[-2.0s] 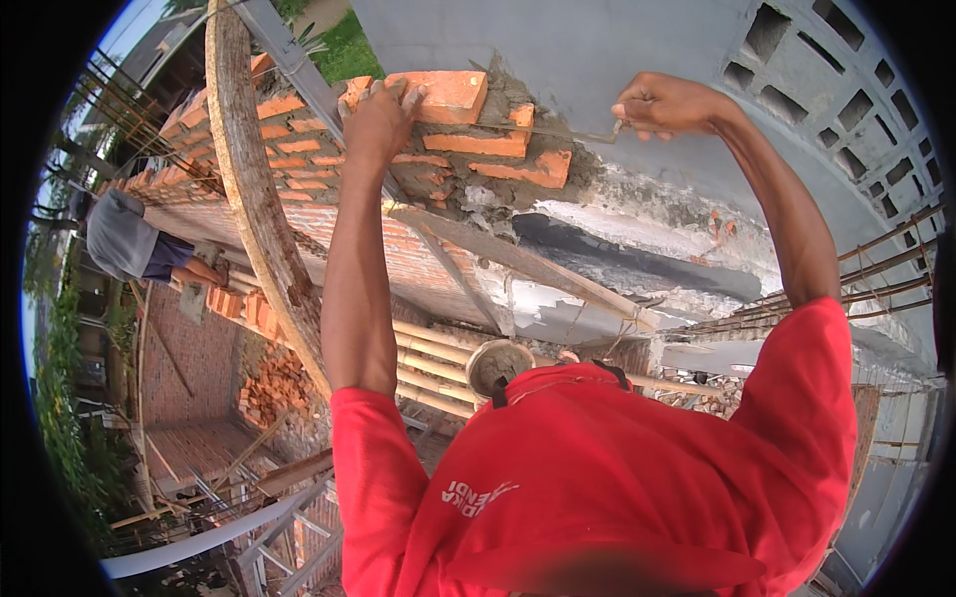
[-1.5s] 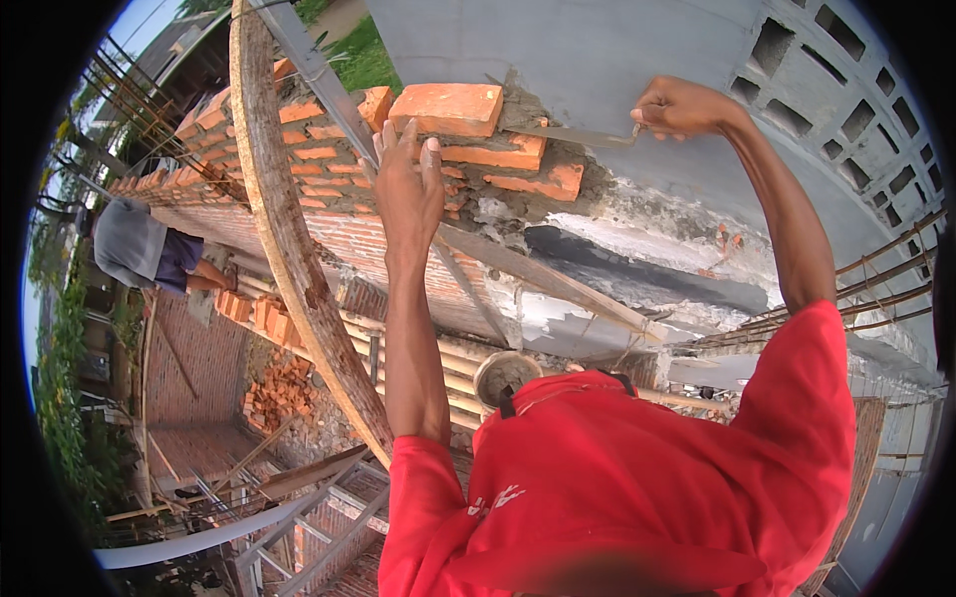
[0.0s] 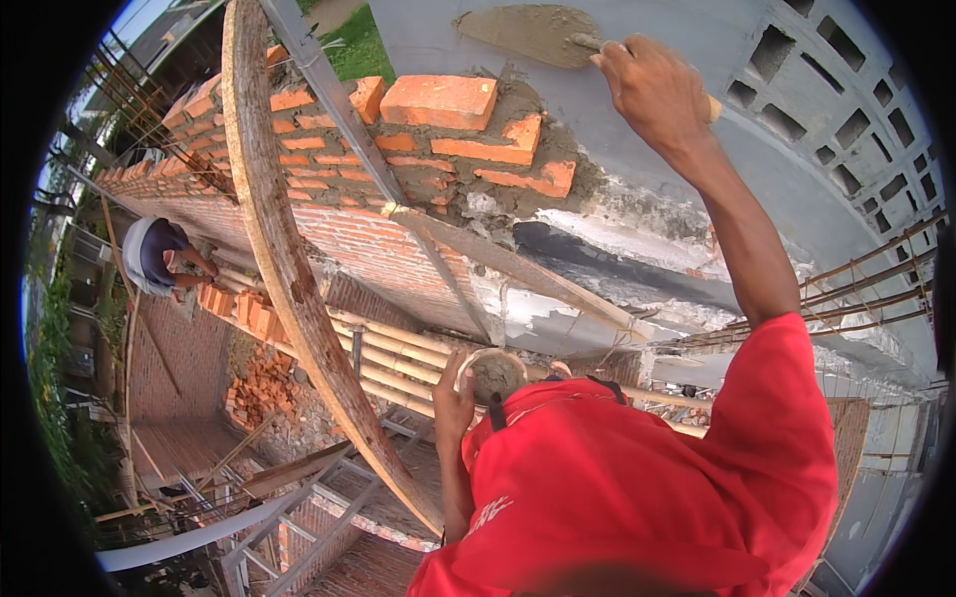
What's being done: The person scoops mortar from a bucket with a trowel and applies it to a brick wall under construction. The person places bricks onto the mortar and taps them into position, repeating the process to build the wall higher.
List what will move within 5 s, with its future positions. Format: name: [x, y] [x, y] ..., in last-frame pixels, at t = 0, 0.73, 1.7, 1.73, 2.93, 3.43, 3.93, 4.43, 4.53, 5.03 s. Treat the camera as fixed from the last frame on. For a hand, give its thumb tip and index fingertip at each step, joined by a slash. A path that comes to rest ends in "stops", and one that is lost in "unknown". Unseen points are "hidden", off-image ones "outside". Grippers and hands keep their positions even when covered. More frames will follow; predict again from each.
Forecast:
steel trowel with wooden handle: [556, 39] [623, 198] [570, 270] [568, 272] [565, 183] [498, 347] [518, 383] [559, 388] [560, 386] [516, 382]
left hand: [469, 369]/[463, 352] [433, 395]/[426, 382] [445, 405]/[440, 394] [444, 404]/[440, 393] [448, 385]/[446, 379] [452, 404]/[450, 398] [462, 428]/[461, 428] [483, 407]/[476, 419] [483, 410]/[470, 422] [491, 411]/[477, 412]
right hand: [599, 59]/[610, 63] [663, 230]/[657, 232] [610, 297]/[609, 289] [606, 300]/[606, 289] [589, 238]/[576, 243] [525, 369]/[525, 355] [538, 403]/[540, 399] [579, 408]/[583, 408] [580, 409]/[582, 406] [535, 402]/[536, 390]

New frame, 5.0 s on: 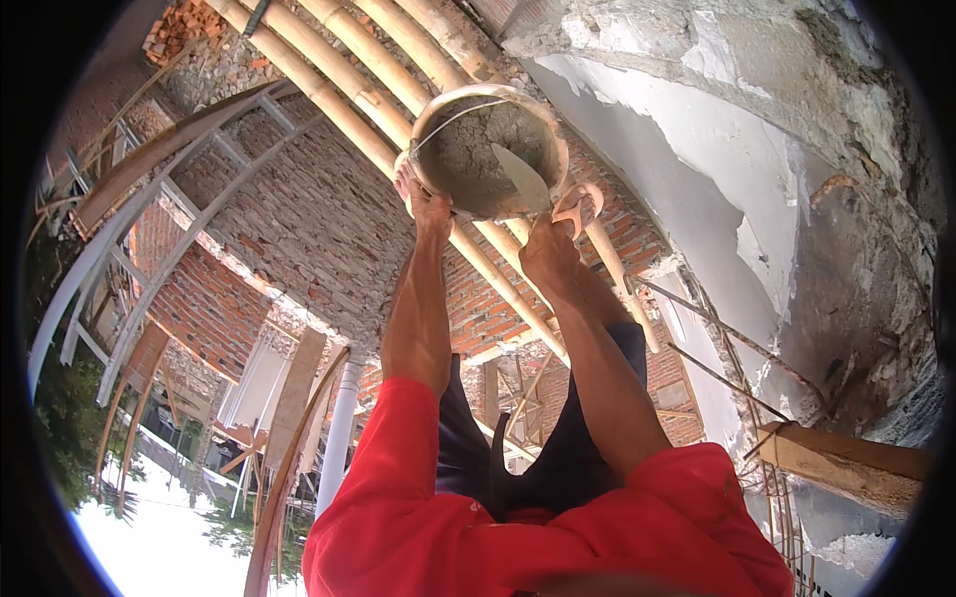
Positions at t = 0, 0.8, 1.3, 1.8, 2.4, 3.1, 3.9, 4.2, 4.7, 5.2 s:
steel trowel with wooden handle: [526, 182] [490, 177] [519, 241] outside hidden hidden hidden hidden hidden hidden
left hand: [446, 188]/[423, 170] [452, 185]/[431, 158] [388, 201]/[365, 181] [351, 332]/[270, 81] [361, 400]/[351, 348] [315, 393]/[303, 335] [319, 420]/[306, 367] [308, 475]/[291, 426] unknown
right hand: [529, 244]/[545, 224] [504, 217]/[510, 204] [533, 303]/[542, 284] outside unknown

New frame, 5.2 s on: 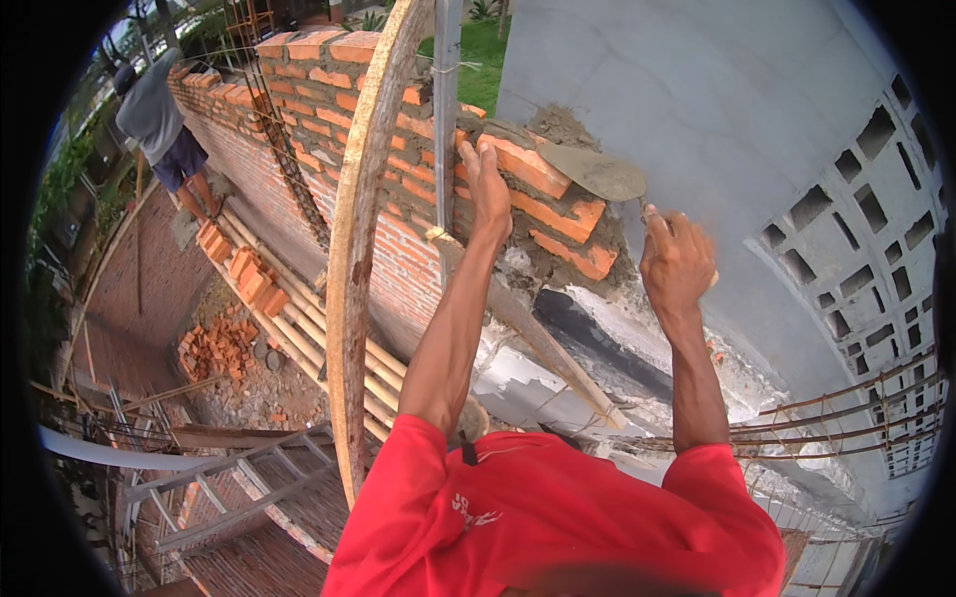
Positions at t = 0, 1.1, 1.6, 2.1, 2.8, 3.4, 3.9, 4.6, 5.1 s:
steel trowel with wooden handle: [600, 175] [547, 107] [560, 122] [568, 123] [544, 138] [551, 136] [524, 140] [558, 141] [479, 199]
left hand: [484, 143]/[463, 145] [479, 142]/[463, 141] [484, 139]/[460, 137] [475, 142]/[457, 135] [471, 144]/[456, 132] [475, 140]/[452, 128] [471, 139]/[445, 128] [393, 282]/[401, 249] [396, 397]/[407, 386]
right hand: [652, 227]/[647, 208] [598, 149]/[589, 129] [622, 162]/[607, 144] [618, 172]/[612, 153] [601, 156]/[603, 160] [596, 133]/[617, 151] [561, 124]/[585, 137] [595, 174]/[608, 185] [468, 250]/[477, 261]

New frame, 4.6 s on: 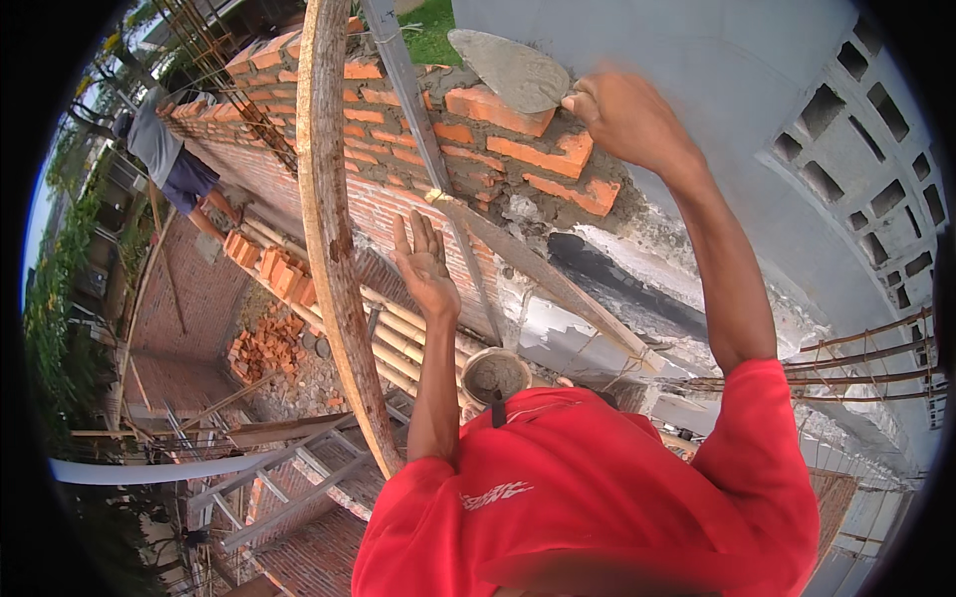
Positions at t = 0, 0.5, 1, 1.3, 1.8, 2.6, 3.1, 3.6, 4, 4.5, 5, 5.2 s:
steel trowel with wooden handle: [520, 78] [466, 154] [484, 177] [532, 181] [595, 203] [515, 189] [617, 220] [542, 190] [508, 189] [567, 197] [619, 158] [621, 154]
left hand: [391, 251]/[398, 218] [421, 363]/[434, 351] [424, 366]/[441, 356] [450, 354]/[467, 345] [431, 362]/[448, 355] [433, 365]/[446, 363] [435, 360]/[447, 360] [403, 395]/[418, 393] [416, 455]/[427, 451] [424, 456]/[435, 452] [421, 429]/[437, 425] [423, 423]/[439, 417]
right hand: [567, 104]/[587, 113] [464, 206]/[477, 216] [490, 242]/[504, 240] [534, 239]/[547, 235] [600, 267]/[597, 268] [541, 250]/[553, 245] [652, 275]/[657, 283] [566, 250]/[567, 247] [524, 247]/[524, 242] [592, 255]/[590, 244] [655, 212]/[661, 204] [659, 205]/[664, 199]

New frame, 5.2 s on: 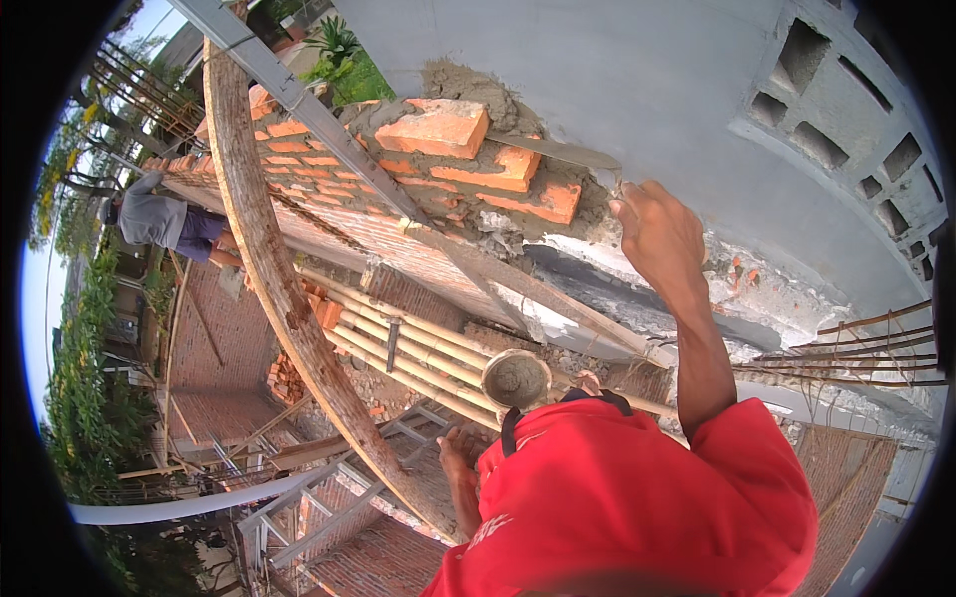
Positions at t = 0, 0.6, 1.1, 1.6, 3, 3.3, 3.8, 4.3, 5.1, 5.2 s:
steel trowel with wooden handle: [571, 154] [584, 116] [514, 74] [510, 87] [539, 85] [589, 131] [588, 144] [596, 135] [644, 127] [663, 134]
left hand: [436, 437]/[454, 428] [428, 425]/[447, 416] [430, 419]/[447, 410] [429, 418]/[447, 409] [423, 437]/[440, 427] [425, 424]/[442, 417] [430, 413]/[449, 406] [424, 413]/[442, 404] [427, 422]/[445, 414] [425, 424]/[442, 415]
right hand: [623, 204]/[630, 195] [626, 179]/[636, 164] [582, 127]/[598, 126] [566, 127]/[588, 128] [587, 146]/[596, 148] [632, 200]/[642, 195] [633, 192]/[643, 188] [648, 196]/[657, 189] [653, 181]/[657, 171] [674, 196]/[676, 185]

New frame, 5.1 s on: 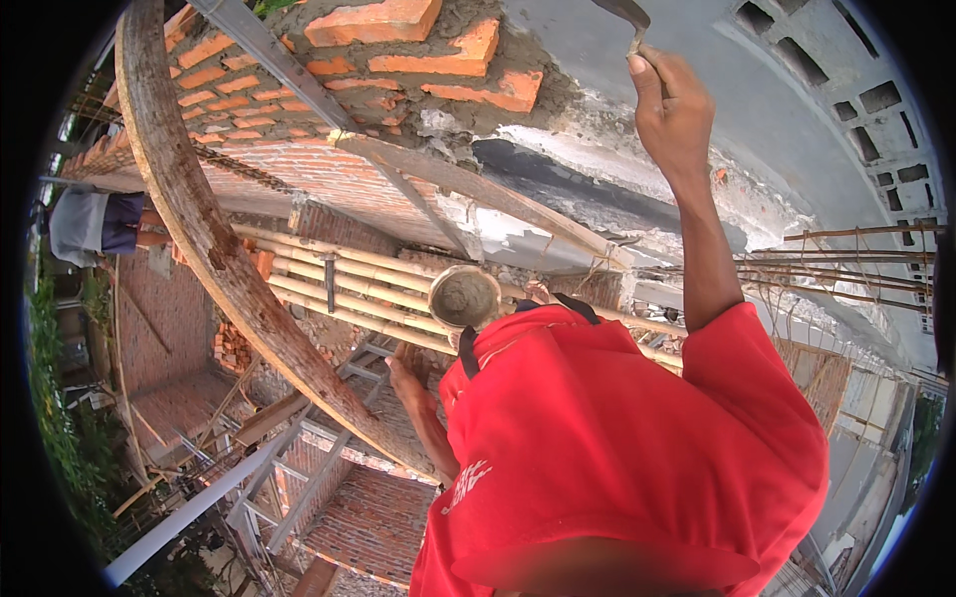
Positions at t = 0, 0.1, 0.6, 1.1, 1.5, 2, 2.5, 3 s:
steel trowel with wooden handle: [624, 12] [648, 20] [607, 91] [551, 109] [539, 100] [454, 82] [488, 101] [475, 288]
left hand: [384, 356]/[400, 344] [382, 358]/[398, 345] [388, 329]/[405, 319] [396, 352]/[412, 340] [383, 356]/[397, 344] [383, 351]/[397, 339] [382, 352]/[397, 339] [416, 405]/[430, 390]
right hand: [634, 65]/[636, 57] [659, 79]/[658, 71] [654, 151]/[655, 144] [589, 188]/[587, 183] [583, 149]/[560, 146] [463, 109]/[458, 118] [554, 203]/[541, 171] [495, 322]/[502, 306]

